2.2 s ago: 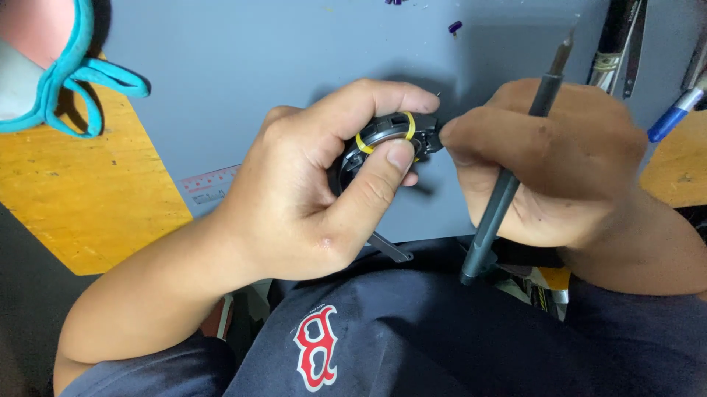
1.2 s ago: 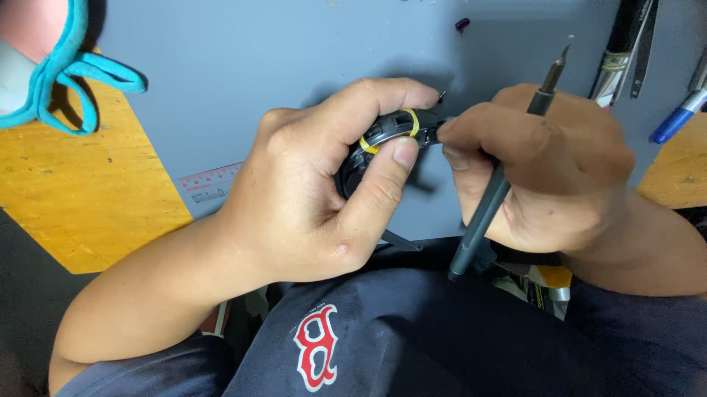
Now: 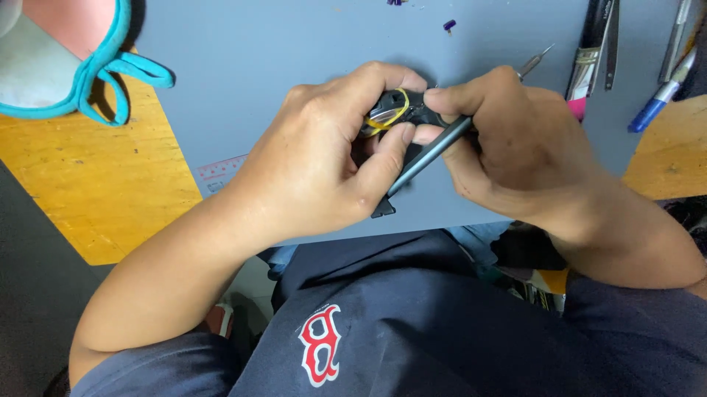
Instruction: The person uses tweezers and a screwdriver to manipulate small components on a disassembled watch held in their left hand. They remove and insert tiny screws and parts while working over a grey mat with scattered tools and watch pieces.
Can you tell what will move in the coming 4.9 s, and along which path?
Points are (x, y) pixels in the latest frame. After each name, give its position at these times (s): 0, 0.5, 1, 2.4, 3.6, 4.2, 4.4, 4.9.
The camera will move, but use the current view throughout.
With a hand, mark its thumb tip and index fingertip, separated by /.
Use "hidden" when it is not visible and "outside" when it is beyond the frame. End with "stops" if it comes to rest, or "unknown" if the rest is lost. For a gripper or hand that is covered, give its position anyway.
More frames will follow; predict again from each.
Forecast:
black watch with yellow rubber band: (389, 115) (358, 83) (356, 90) (366, 98) (365, 96) (368, 99) (370, 105) (373, 107)
black watch strap: (431, 117) (481, 104) (452, 68) (435, 91) (445, 83) (460, 77) (471, 78) (423, 108)
dark grey precision screwdriver: (455, 130) (614, 198) (507, 184) (453, 199) (489, 190) (486, 195) (491, 202) (502, 202)
left hand: (401, 130)/(420, 97) (392, 84)/(389, 63) (389, 89)/(391, 72) (387, 103)/(396, 79) (394, 105)/(398, 97) (394, 109)/(403, 101) (395, 116)/(403, 107) (398, 118)/(406, 110)
right hand: (435, 129)/(451, 92) (575, 154)/(632, 106) (436, 125)/(441, 110) (419, 136)/(416, 138) (425, 132)/(427, 136) (433, 138)/(432, 139) (436, 145)/(438, 146) (428, 170)/(435, 143)

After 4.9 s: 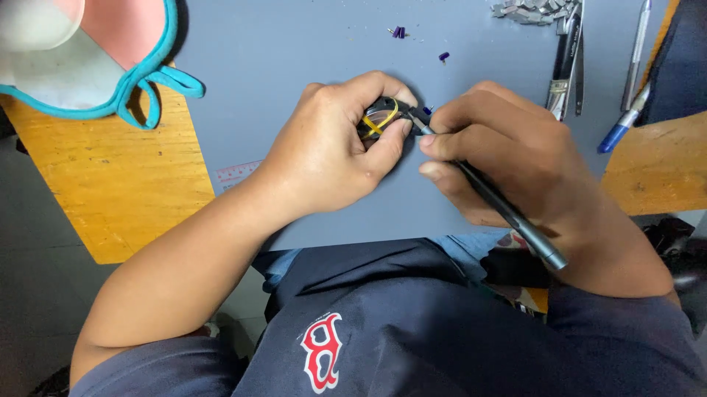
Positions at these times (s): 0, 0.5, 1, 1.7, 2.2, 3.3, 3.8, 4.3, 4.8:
black watch with yellow rubber band: (381, 117) (377, 109) (380, 111) (381, 121) (379, 114) (379, 128) (388, 133) (394, 116) (376, 106)
black watch strap: (423, 119) hidden hidden (421, 119) (435, 116) (417, 141) (429, 148) (456, 158) (465, 174)
dark grey precision screwdriver: (488, 193) (485, 184) (477, 195) (467, 200) (481, 195) (504, 189) (556, 182) (615, 220) (491, 153)
left hand: (401, 126)/(409, 120) (401, 119)/(406, 114) (399, 121)/(407, 115) (399, 129)/(403, 123) (398, 126)/(406, 115) (396, 141)/(404, 132) (409, 145)/(414, 140) (403, 126)/(415, 105) (399, 113)/(413, 84)
right hand: (428, 167)/(434, 145) (432, 144)/(439, 132) (433, 134)/(430, 142) (425, 155)/(430, 152) (433, 143)/(432, 145) (424, 153)/(435, 159) (445, 139)/(457, 155) (505, 159)/(469, 157) (434, 102)/(438, 90)

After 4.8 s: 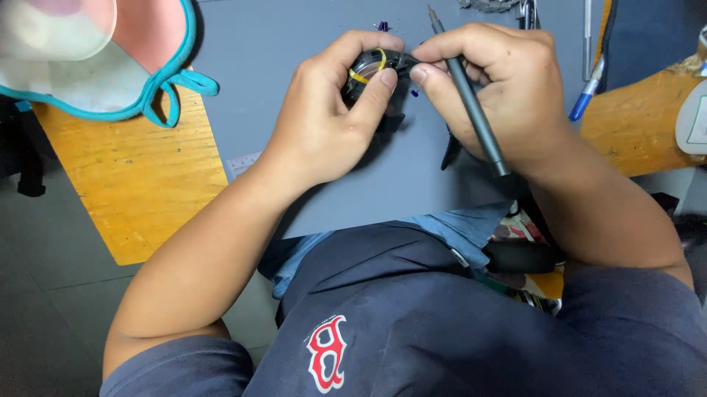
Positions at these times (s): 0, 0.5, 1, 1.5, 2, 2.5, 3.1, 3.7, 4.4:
black watch with yellow rubber band: (370, 69) (360, 59) (361, 60) (362, 62) (352, 58) (351, 25) (356, 36) (380, 45) (386, 7)
black watch strap: (453, 138) (451, 107) (425, 136) (464, 30) (474, 48) (491, 73) stops
dark grey precision screwdriver: (471, 99) (486, 62) (457, 96) (525, 49) (510, 82) (549, 95) (569, 96) stops
metal tweezers: (537, 15) (537, 15) (537, 15) (537, 15) (537, 15) (537, 15) (537, 15) outside outside
thin metal pin: hidden hidden (395, 70) (393, 67) (370, 61) hidden hidden (352, 47) (352, 47)
left hand: (390, 72)/(399, 48) (395, 56)/(392, 45) (391, 50)/(389, 50) (386, 52)/(386, 52) (365, 44)/(371, 38) (357, 42)/(366, 12) (361, 33)/(374, 23) (397, 48)/(407, 44) (405, 2)/(419, 26)
right hand: (418, 67)/(420, 56) (427, 39)/(436, 22) (413, 66)/(428, 46) outside (517, 41)/(506, 43) (601, 76)/(554, 59) (541, 32)/(553, 4) outside outside

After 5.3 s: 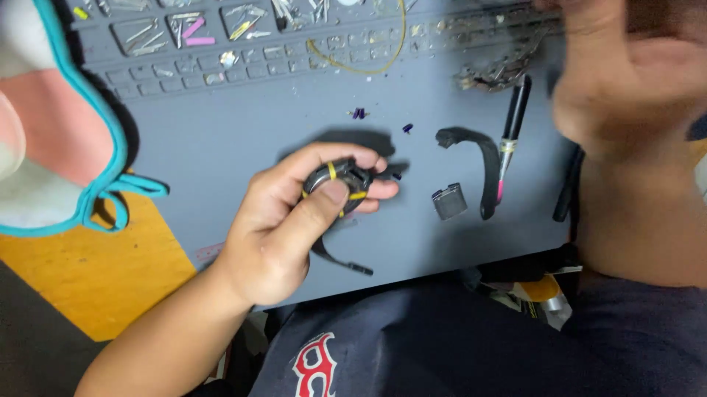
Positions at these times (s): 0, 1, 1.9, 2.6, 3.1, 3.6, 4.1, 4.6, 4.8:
black watch with yellow rubber band: (338, 184) (358, 234) (364, 244) (425, 285) (473, 317) (363, 362) (353, 345) (365, 333) (367, 328)
black watch strap: (487, 149) (487, 149) (487, 149) (486, 160) (513, 273) (413, 312) (401, 301) (403, 294) (403, 291)
metal tweezers: hidden (494, 210) (624, 161) outside outside (514, 332) (482, 315) (473, 291) (472, 284)
left hand: (342, 186)/(373, 160) (360, 241)/(396, 196) (388, 258)/(397, 229) (443, 186)/(443, 161) (512, 310)/(528, 317) (389, 357)/(408, 362) (378, 345)/(405, 345) (386, 334)/(409, 327) (388, 329)/(409, 321)

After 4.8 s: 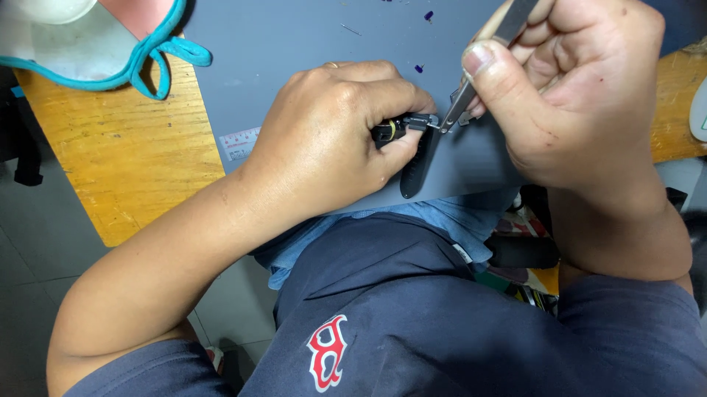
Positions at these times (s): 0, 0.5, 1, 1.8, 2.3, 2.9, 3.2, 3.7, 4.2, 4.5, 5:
black watch with yellow rubber band: (389, 131) (394, 127) (392, 123) (362, 126) (371, 96) (388, 52) (386, 62) (379, 53) (372, 56) stops
black watch strap: (420, 158) (428, 159) (437, 160) (440, 104) (479, 81) (522, 59) (514, 58) (494, 80) (477, 88) stops
metal tweezers: (492, 57) (501, 54) (493, 53) outside stops
left hand: (410, 128)/(431, 114) (415, 129)/(438, 121) (418, 124)/(432, 121) (408, 80)/(405, 83) (395, 60)/(410, 74) (400, 46)/(401, 37) (397, 53)/(407, 48) (394, 57)/(402, 37) (377, 65)/(385, 32) (376, 66)/(385, 37) (375, 67)/(388, 45)
right hand: (469, 44)/(492, 60) (486, 30)/(506, 52) (486, 38)/(499, 44) (400, 141)/(411, 19) (399, 68)/(395, 33) (453, 36)/(457, 3) (453, 34)/(448, 16) (424, 56)/(429, 41) (418, 50)/(417, 47) (410, 58)/(414, 49) (405, 64)/(408, 56)

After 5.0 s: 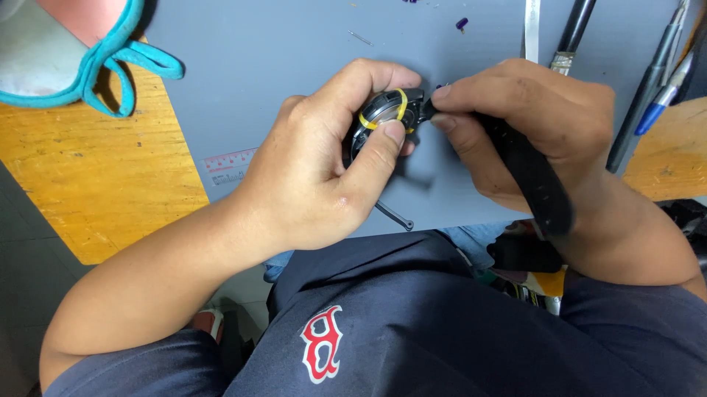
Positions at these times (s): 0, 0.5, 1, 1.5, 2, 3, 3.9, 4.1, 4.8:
black watch with yellow rubber band: (389, 114) (393, 118) (392, 115) (391, 118) (394, 127) (381, 131) (351, 97) (363, 108) (367, 120)
black watch strap: (521, 158) (509, 150) (496, 154) (498, 174) (498, 179) (473, 197) (439, 144) (449, 158) (450, 173)
dark grey precision screwdriver: (644, 94) (644, 94) (644, 94) (644, 94) (644, 94) (644, 94) (644, 94) (644, 94) outside
left hand: (396, 126)/(415, 92) (399, 128)/(417, 104) (397, 126)/(413, 99) (400, 123)/(417, 99) (407, 142)/(423, 101) (399, 144)/(409, 119) (383, 99)/(386, 79) (394, 107)/(398, 89) (401, 127)/(403, 107)
right hand: (434, 107)/(440, 99) (427, 114)/(435, 109) (422, 117)/(435, 107) (426, 119)/(428, 125) (431, 128)/(430, 126) (425, 134)/(422, 135) outside/(689, 61) unknown

